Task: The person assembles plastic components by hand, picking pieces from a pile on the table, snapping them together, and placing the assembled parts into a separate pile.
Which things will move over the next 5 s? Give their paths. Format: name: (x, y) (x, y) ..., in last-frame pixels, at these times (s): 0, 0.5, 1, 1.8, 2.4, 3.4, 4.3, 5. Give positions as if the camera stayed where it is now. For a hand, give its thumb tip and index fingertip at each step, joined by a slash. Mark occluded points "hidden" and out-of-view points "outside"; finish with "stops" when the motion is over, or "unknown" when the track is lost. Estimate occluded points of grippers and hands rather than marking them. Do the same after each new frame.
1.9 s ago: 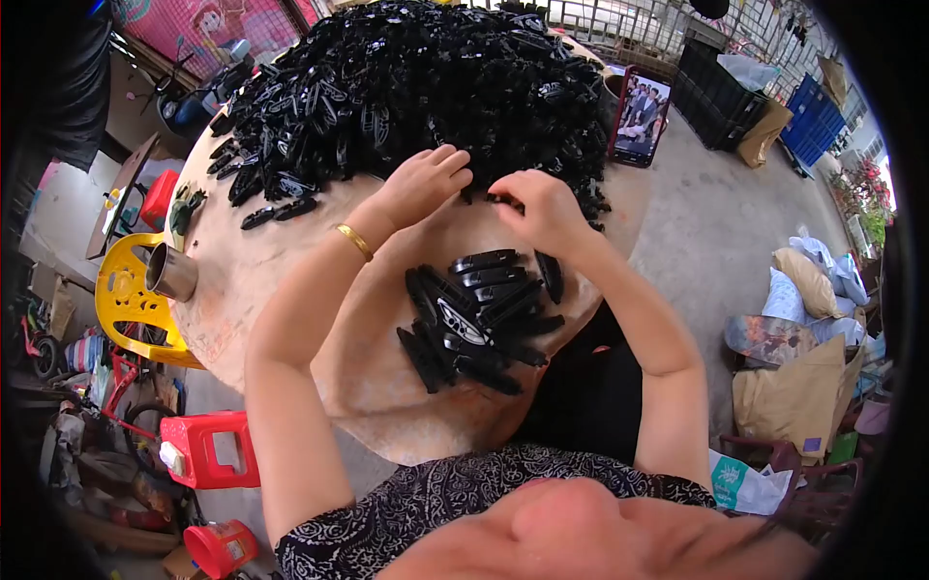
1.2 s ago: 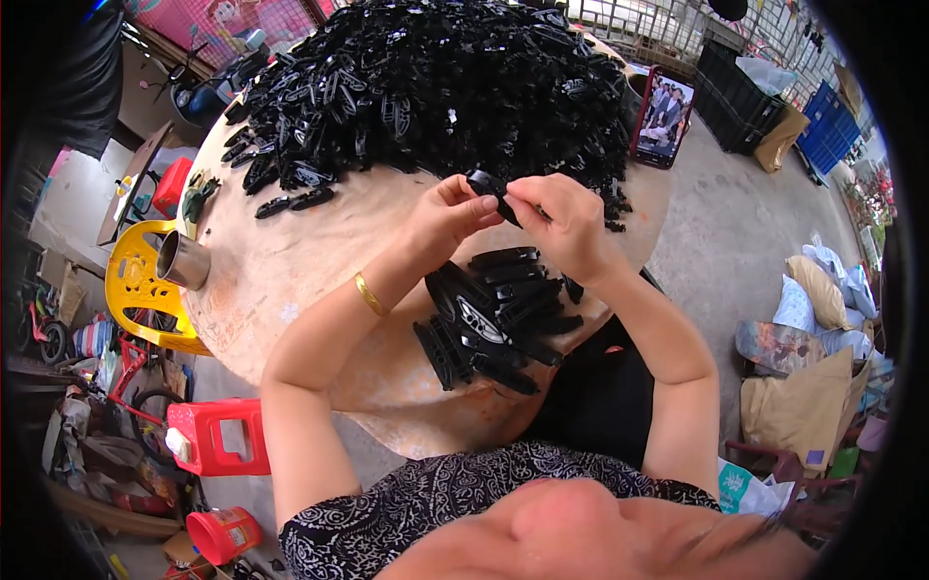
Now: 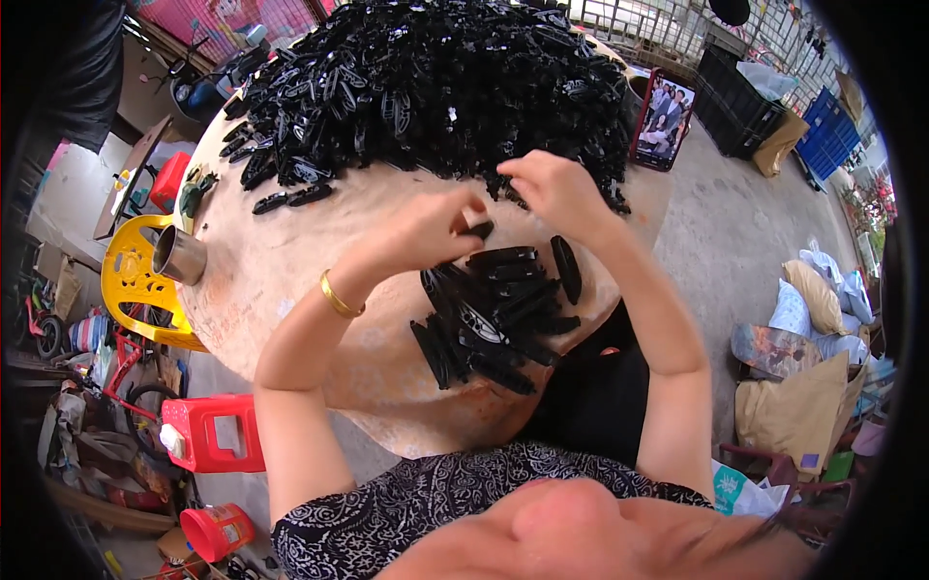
black plastic hair clip: hidden hidden (434, 160) (476, 214) (481, 219) (480, 214) (476, 229) (477, 235)
left hand: (479, 241)/(477, 209) (403, 121)/(387, 102) (426, 175)/(421, 158) (487, 221)/(491, 206) (486, 234)/(489, 206) (475, 225)/(473, 206) (470, 198)/(495, 215) (473, 211)/(493, 231)
right hand: (513, 182)/(503, 167) (518, 215)/(514, 211) (505, 201)/(505, 196) (513, 217)/(505, 210) (513, 219)/(507, 199) (517, 209)/(525, 199) (516, 215)/(502, 208) (518, 231)/(500, 223)

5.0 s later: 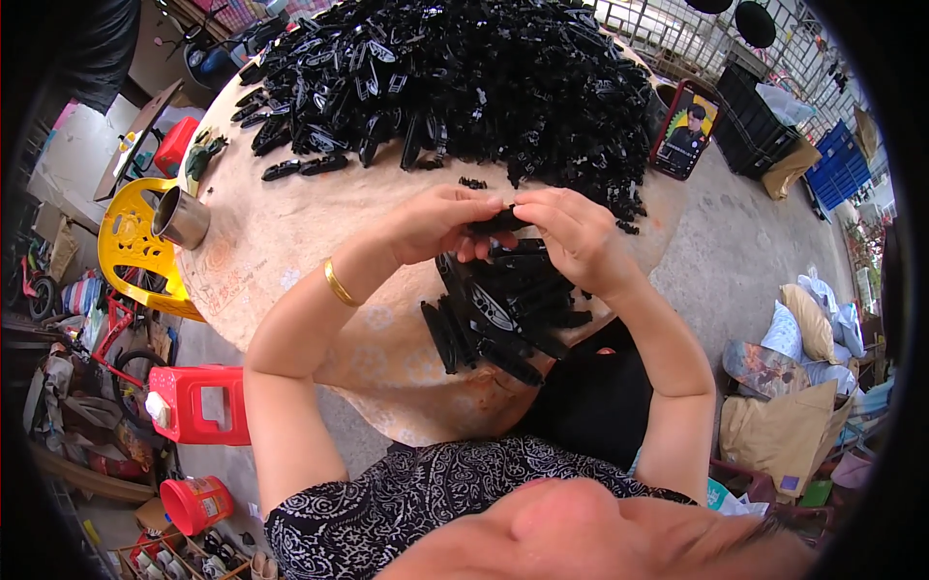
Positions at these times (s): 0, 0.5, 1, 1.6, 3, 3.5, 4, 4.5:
black plastic hair clip: hidden hidden hidden (439, 134) (495, 192) (526, 263) hidden hidden
left hand: (496, 196)/(513, 219) (507, 236)/(517, 210) (514, 248)/(510, 226) (444, 140)/(432, 107) (500, 201)/(499, 172) (526, 278)/(535, 250) (379, 149)/(355, 143) (501, 197)/(496, 175)
right hand: (539, 221)/(524, 211) (526, 232)/(520, 200) (533, 175)/(529, 160) (539, 184)/(533, 176) (518, 205)/(512, 180) (506, 180)/(505, 163) (513, 202)/(521, 195) (535, 183)/(536, 174)

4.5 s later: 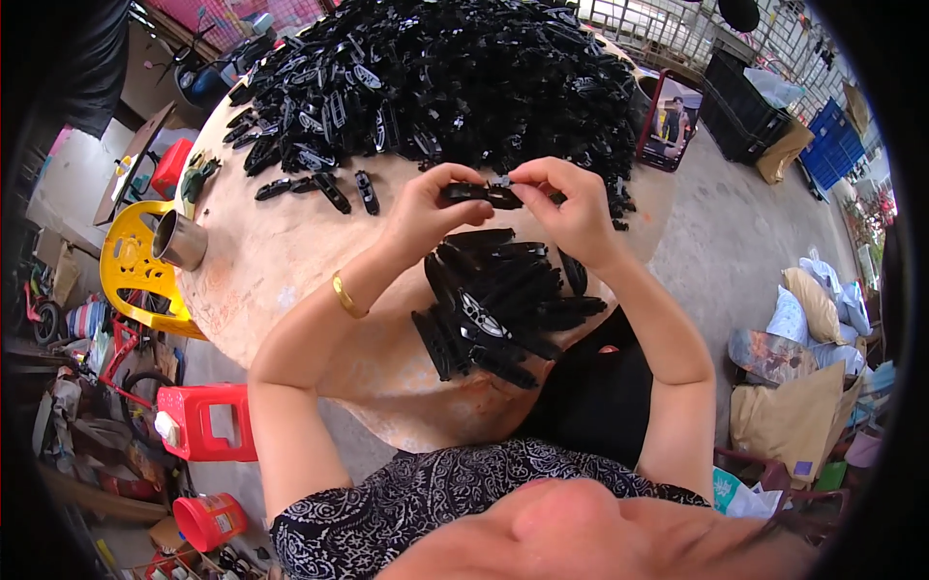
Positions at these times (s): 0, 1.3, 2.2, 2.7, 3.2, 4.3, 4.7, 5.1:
black plastic hair clip: (480, 194) (500, 279) hidden hidden hidden hidden hidden hidden
black plastic hair clip: hidden (399, 181) (482, 194) (468, 195) (535, 274) hidden hidden hidden
black plastic hair clip: (367, 193) (367, 193) (367, 193) (367, 193) (367, 193) (478, 203) (482, 205) (476, 197)
left hand: (485, 204)/(479, 183) (506, 292)/(524, 270) (478, 206)/(486, 179) (472, 195)/(478, 179) (517, 281)/(543, 244) (491, 212)/(489, 179) (488, 208)/(490, 192) (477, 191)/(480, 180)
right hand: (516, 188)/(517, 179) (511, 179)/(500, 160) (506, 186)/(510, 179) (500, 204)/(496, 196) (517, 200)/(503, 203) (508, 214)/(509, 195) (509, 205)/(518, 200) (521, 196)/(520, 189)

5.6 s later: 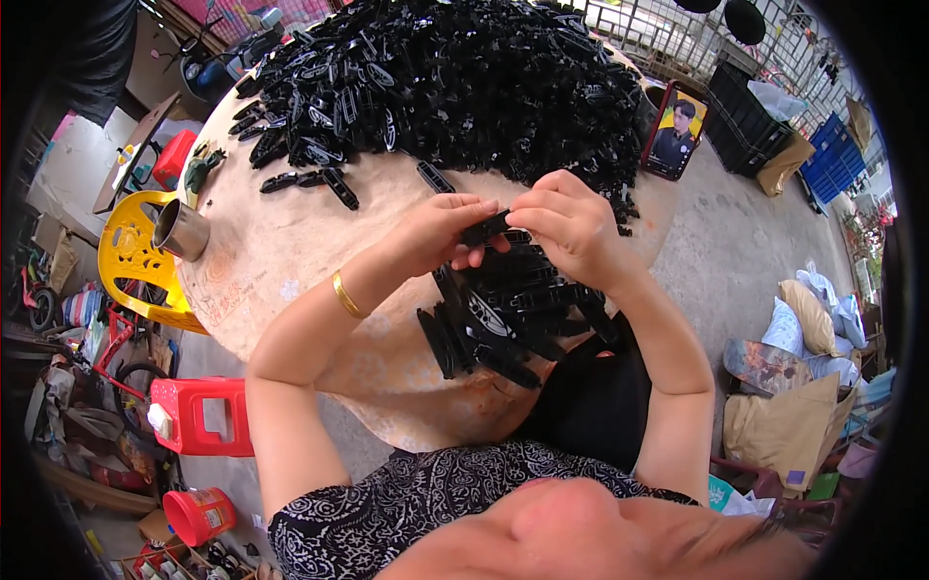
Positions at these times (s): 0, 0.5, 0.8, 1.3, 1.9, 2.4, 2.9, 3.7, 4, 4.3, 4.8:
black plastic hair clip: (486, 228) (503, 221) (516, 268) hidden hidden hidden hidden hidden hidden hidden hidden
black plastic hair clip: (436, 180) (436, 180) (436, 180) (452, 181) (474, 185) (482, 193) (493, 201) (487, 195) (504, 275) hidden hidden
black plastic hair clip: (340, 188) (340, 188) (340, 188) (340, 188) (340, 188) (340, 188) (340, 188) (340, 188) (345, 191) (377, 162) (488, 206)
left hand: (489, 199)/(502, 220) (496, 239)/(510, 204) (515, 278)/(526, 252) (437, 191)/(452, 171) (475, 192)/(473, 180) (479, 202)/(482, 182) (495, 213)/(501, 190) (491, 209)/(490, 168) (333, 200)/(354, 180) (372, 176)/(384, 160) (487, 211)/(492, 196)
right hand: (529, 223)/(518, 218) (519, 228)/(515, 201) (536, 184)/(533, 180) (523, 182)/(522, 179) (546, 172)/(538, 165) (539, 202)/(548, 198) (513, 203)/(516, 193) (512, 213)/(506, 195) (527, 272)/(523, 255) (548, 192)/(548, 177) (545, 197)/(538, 179)

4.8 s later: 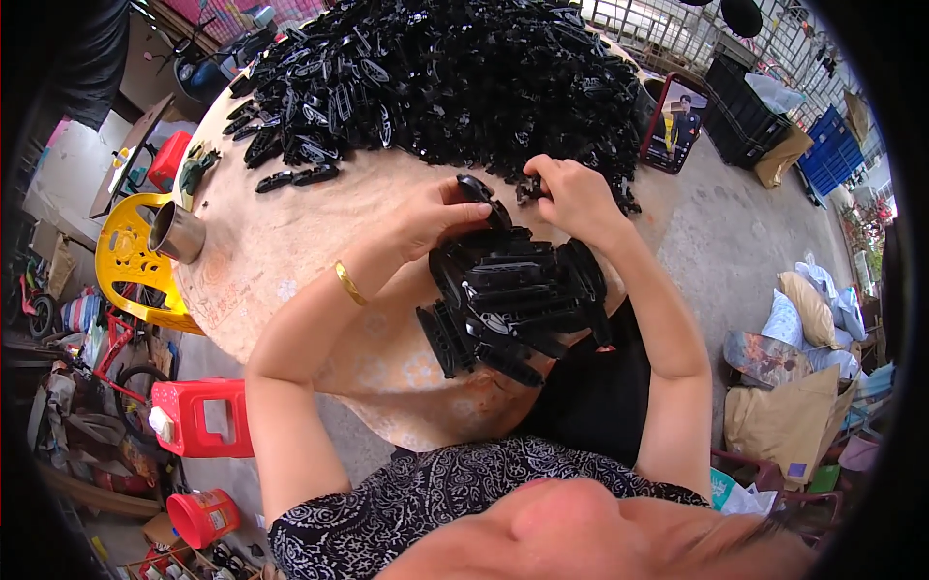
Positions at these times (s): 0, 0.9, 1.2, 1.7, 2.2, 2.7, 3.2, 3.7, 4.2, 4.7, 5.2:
black plastic hair clip: (485, 202) (487, 199) (476, 196) (478, 191) (506, 269) (500, 271) (500, 271) hidden hidden hidden hidden
black plastic hair clip: hidden hidden hidden hidden hidden hidden (502, 170) (508, 192) (486, 202) (486, 216) (508, 200)
left hand: (484, 207)/(489, 192) (489, 208)/(495, 190) (483, 197)/(488, 185) (488, 200)/(486, 170) (508, 273)/(515, 241) (374, 129)/(368, 109) (473, 167)/(483, 155) (491, 187)/(500, 171) (481, 168)/(506, 180) (495, 188)/(508, 203) (502, 223)/(512, 191)
right hand: (542, 192)/(535, 173) (510, 195)/(508, 178) (507, 201)/(503, 191) (501, 212)/(494, 190) (506, 204)/(510, 185) (508, 202)/(512, 192) (523, 183)/(536, 173) (527, 189)/(530, 181) (525, 199)/(512, 190) (531, 206)/(513, 201) (529, 205)/(525, 180)

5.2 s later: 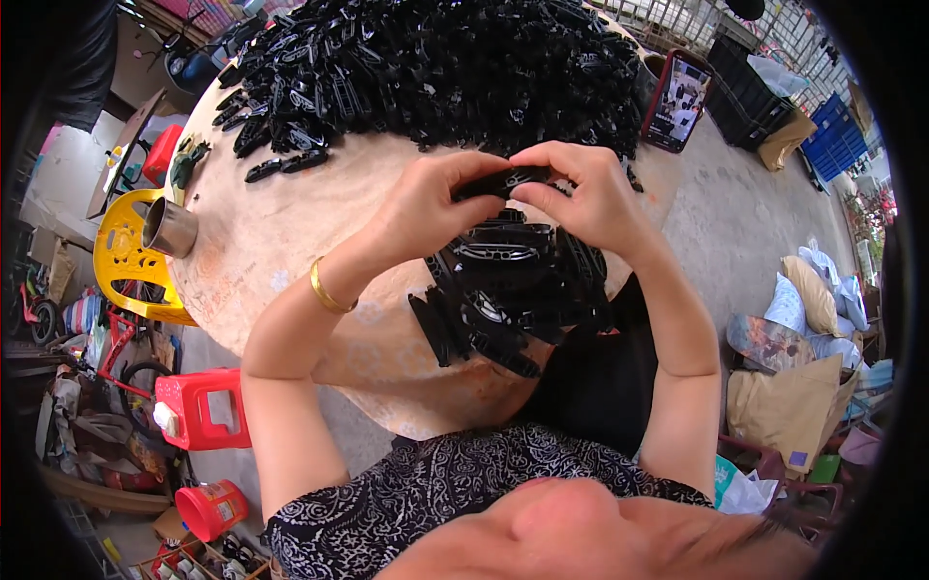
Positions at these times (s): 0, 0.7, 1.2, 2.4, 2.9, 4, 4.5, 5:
black plastic hair clip: hidden hidden hidden (504, 184) (512, 234) hidden hidden hidden
left hand: (496, 205)/(507, 172) (403, 100)/(375, 98) (377, 103)/(368, 97) (505, 190)/(512, 166) (435, 142)/(438, 135) (511, 199)/(506, 178) (511, 192)/(514, 176) (503, 191)/(511, 147)
right hand: (525, 186)/(520, 160) (539, 167)/(528, 151) (540, 156)/(535, 146) (523, 196)/(522, 171) (525, 186)/(528, 169) (524, 180)/(525, 165) (531, 186)/(527, 177) (520, 194)/(522, 171)

